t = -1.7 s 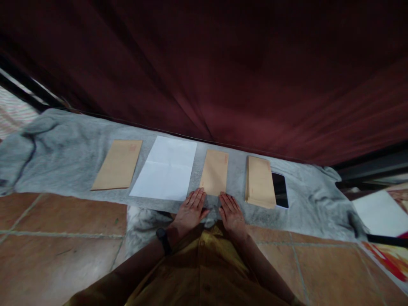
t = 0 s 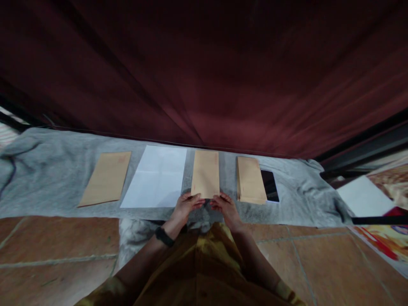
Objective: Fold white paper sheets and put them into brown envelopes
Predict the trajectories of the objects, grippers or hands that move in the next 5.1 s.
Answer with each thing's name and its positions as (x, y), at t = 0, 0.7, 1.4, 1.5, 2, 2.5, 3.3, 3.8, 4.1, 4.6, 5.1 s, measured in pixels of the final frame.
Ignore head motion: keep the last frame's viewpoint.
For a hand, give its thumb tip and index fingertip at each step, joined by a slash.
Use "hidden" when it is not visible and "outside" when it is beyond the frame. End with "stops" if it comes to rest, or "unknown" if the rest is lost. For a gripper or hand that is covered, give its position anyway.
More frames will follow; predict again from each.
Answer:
left hand: (203, 194)/(201, 195) (205, 195)/(202, 195) (210, 195)/(208, 188) (209, 196)/(207, 189) (204, 191)/(200, 184) (209, 212)/(212, 198) (208, 214)/(210, 199) (204, 212)/(209, 199) (205, 213)/(205, 198) (211, 215)/(212, 199) (211, 215)/(212, 201)
right hand: (215, 196)/(215, 196) (213, 196)/(211, 198) (212, 203)/(206, 190) (216, 202)/(213, 187) (219, 194)/(219, 190) (220, 193)/(219, 190) (220, 197)/(223, 191) (207, 206)/(207, 194) (212, 208)/(214, 195) (218, 208)/(217, 196) (211, 209)/(211, 196)

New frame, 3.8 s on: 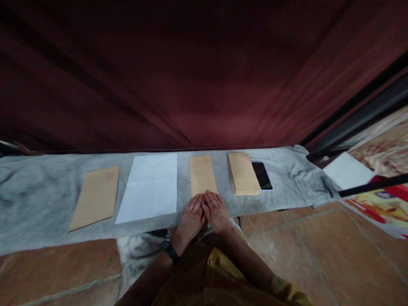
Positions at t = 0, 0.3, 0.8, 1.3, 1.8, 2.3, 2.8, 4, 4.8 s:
left hand: (202, 212)/(206, 199) (203, 213)/(202, 198) (210, 214)/(208, 198) (210, 214)/(209, 200) (209, 217)/(203, 200) (203, 214)/(198, 199) (202, 213)/(197, 198) (202, 212)/(196, 198) (198, 191)/(196, 190)
right hand: (204, 206)/(202, 195) (210, 206)/(209, 194) (215, 206)/(213, 195) (209, 208)/(207, 196) (212, 208)/(210, 196) (217, 206)/(217, 195) (212, 207)/(211, 195) (214, 191)/(215, 189) (213, 188)/(215, 190)

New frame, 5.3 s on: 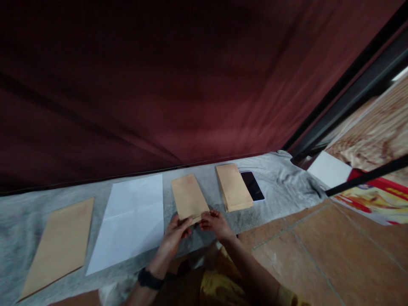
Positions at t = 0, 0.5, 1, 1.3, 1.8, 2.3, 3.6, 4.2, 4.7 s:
brown envelope: (190, 198) (196, 193) (196, 193) (194, 192) (209, 190) (203, 186) (233, 185) stops
left hand: (194, 218)/(189, 216) (198, 217)/(194, 213) (197, 220)/(197, 215) (198, 219)/(198, 213) (210, 216)/(207, 213) (216, 206)/(210, 197) (232, 195)/(226, 186) (236, 206)/(232, 196) (233, 205)/(227, 192)

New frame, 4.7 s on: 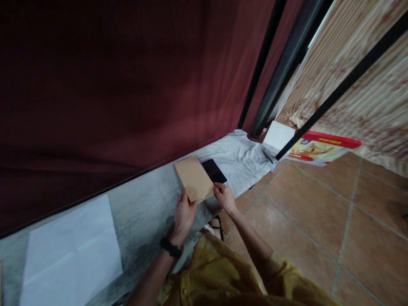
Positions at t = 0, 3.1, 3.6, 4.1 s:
left hand: (196, 200)/(188, 189) (185, 207)/(182, 194) (163, 229)/(166, 216) (113, 259)/(113, 244)

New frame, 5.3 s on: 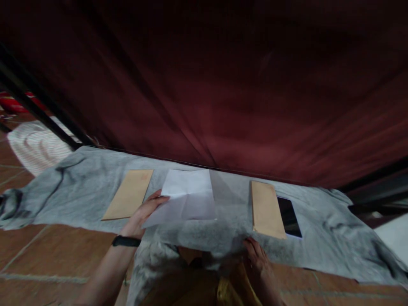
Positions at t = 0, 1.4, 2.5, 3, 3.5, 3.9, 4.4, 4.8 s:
white paper sheet: hidden (214, 205) (223, 176) (218, 192) (214, 207) (223, 173) (219, 209) (216, 201)
right hand: (249, 255)/(243, 241) (238, 220)/(233, 215) (256, 194)/(254, 192) (249, 187)/(247, 185) (233, 204)/(234, 202) (247, 184)/(247, 180) (250, 199)/(247, 196) (241, 198)/(239, 196)

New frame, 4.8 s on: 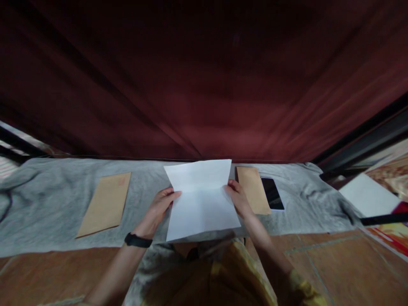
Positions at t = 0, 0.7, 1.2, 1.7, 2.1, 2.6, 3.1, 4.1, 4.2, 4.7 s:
white paper sheet: (202, 194) (200, 203) (202, 207) (201, 209) (201, 200) (202, 187) (201, 205) (201, 187) stops
left hand: (183, 194)/(182, 194) (183, 200)/(181, 200) (168, 230)/(182, 216) (168, 236)/(190, 228) (180, 209)/(181, 212) (184, 186)/(183, 192) (183, 227)/(191, 221) (186, 190)/(183, 195) (187, 189)/(183, 194) (186, 188)/(180, 190)
right hand: (225, 186)/(224, 185) (224, 230)/(217, 217) (219, 237)/(215, 216) (220, 235)/(214, 223) (222, 211)/(220, 207) (223, 189)/(222, 197) (223, 223)/(215, 220) (223, 194)/(223, 197) (222, 193)/(223, 196) (221, 192)/(223, 193)

